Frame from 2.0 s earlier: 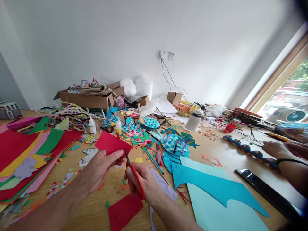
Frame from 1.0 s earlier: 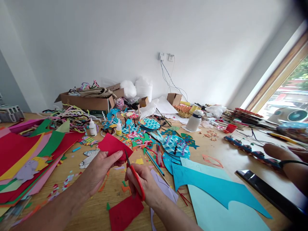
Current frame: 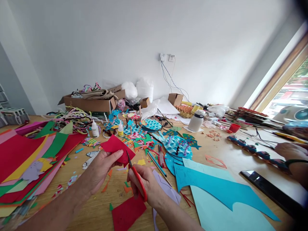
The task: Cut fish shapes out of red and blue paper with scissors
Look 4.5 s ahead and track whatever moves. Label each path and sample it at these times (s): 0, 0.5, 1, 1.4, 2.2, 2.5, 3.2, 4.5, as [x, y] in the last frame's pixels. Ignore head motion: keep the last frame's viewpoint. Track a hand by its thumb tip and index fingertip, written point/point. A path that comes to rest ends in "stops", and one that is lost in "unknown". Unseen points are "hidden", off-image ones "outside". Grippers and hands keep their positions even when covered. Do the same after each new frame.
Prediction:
left hand: [126, 150]/[126, 156] [126, 150]/[127, 154] [127, 152]/[127, 155] [127, 151]/[128, 154] [127, 153]/[128, 156] [127, 153]/[127, 156] [129, 153]/[130, 159] [129, 155]/[132, 160]

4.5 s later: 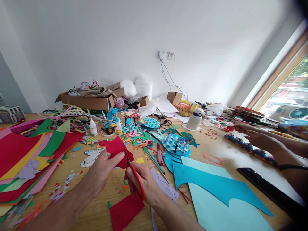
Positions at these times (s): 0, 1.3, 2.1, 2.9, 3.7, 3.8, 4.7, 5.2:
left hand: [128, 153]/[130, 158] [125, 151]/[126, 155] [123, 153]/[123, 156] [122, 157]/[122, 158] [123, 150]/[122, 155] [124, 151]/[123, 156] [123, 153]/[123, 159] [122, 154]/[121, 161]
right hand: [125, 165]/[126, 182] [122, 169]/[127, 183] [121, 170]/[129, 184] [120, 171]/[128, 185] [123, 168]/[128, 183] [123, 169]/[128, 183] [121, 172]/[130, 184] [122, 175]/[131, 185]

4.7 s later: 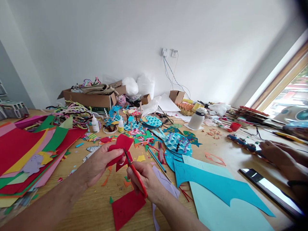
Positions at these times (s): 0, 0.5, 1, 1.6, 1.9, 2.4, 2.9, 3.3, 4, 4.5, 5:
small red paper piece: [121, 147] [120, 148] [119, 148] [118, 150] [118, 150] [118, 152] [119, 152] [119, 152] [116, 154] [123, 151] [125, 149]
left hand: [126, 150]/[125, 156] [124, 151]/[124, 158] [122, 151]/[121, 157] [121, 154]/[119, 159] [120, 151]/[119, 155] [120, 153]/[122, 157] [120, 152]/[117, 158] [120, 152]/[118, 158] [122, 147]/[122, 148] [125, 148]/[127, 144] [126, 146]/[127, 142]
right hand: [124, 169]/[132, 180] [124, 172]/[133, 182] [124, 172]/[132, 182] [124, 175]/[135, 182] [122, 173]/[136, 182] [121, 173]/[134, 182] [120, 173]/[134, 183] [121, 173]/[134, 182] [122, 171]/[127, 185] [129, 164]/[125, 181] [126, 168]/[125, 180]

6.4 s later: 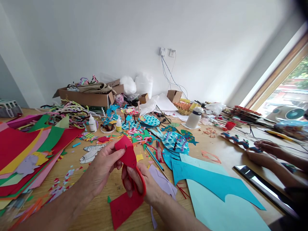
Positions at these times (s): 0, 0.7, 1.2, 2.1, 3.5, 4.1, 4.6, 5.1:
small red paper piece: [127, 150] [127, 150] [127, 151] [127, 153] [126, 155] [123, 158] stops

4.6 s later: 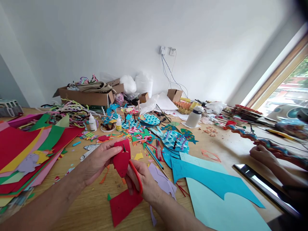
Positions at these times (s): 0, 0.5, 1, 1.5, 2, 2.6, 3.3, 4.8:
red-handled scissors: [134, 169] [134, 169] [134, 167] [145, 158] [139, 156] [150, 149] [146, 157] [131, 169]
small red paper piece: [122, 157] [121, 158] [120, 157] [112, 148] [120, 168] [129, 150] [116, 147] [112, 144]
left hand: [125, 147]/[127, 147] [126, 149]/[128, 149] [126, 149]/[127, 147] [119, 143]/[120, 143] [125, 165]/[124, 166] [127, 146]/[128, 145] [125, 147]/[125, 154] [124, 143]/[124, 146]
right hand: [125, 162]/[120, 177] [126, 161]/[120, 178] [127, 159]/[124, 176] [138, 154]/[140, 168] [126, 164]/[133, 160] [140, 149]/[143, 149] [137, 151]/[137, 160] [123, 161]/[123, 178]

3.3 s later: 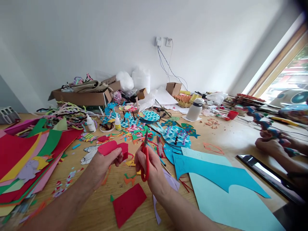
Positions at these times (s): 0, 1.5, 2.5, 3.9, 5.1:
red-handled scissors: [145, 157] [131, 171] stops
left hand: [124, 148]/[124, 155] [122, 145]/[122, 147] [119, 145]/[122, 146] [118, 148]/[121, 150] [118, 150]/[121, 151]
right hand: [135, 152]/[137, 161] [122, 164]/[123, 180] [121, 163]/[124, 181] [121, 170]/[127, 180] [122, 168]/[129, 179]

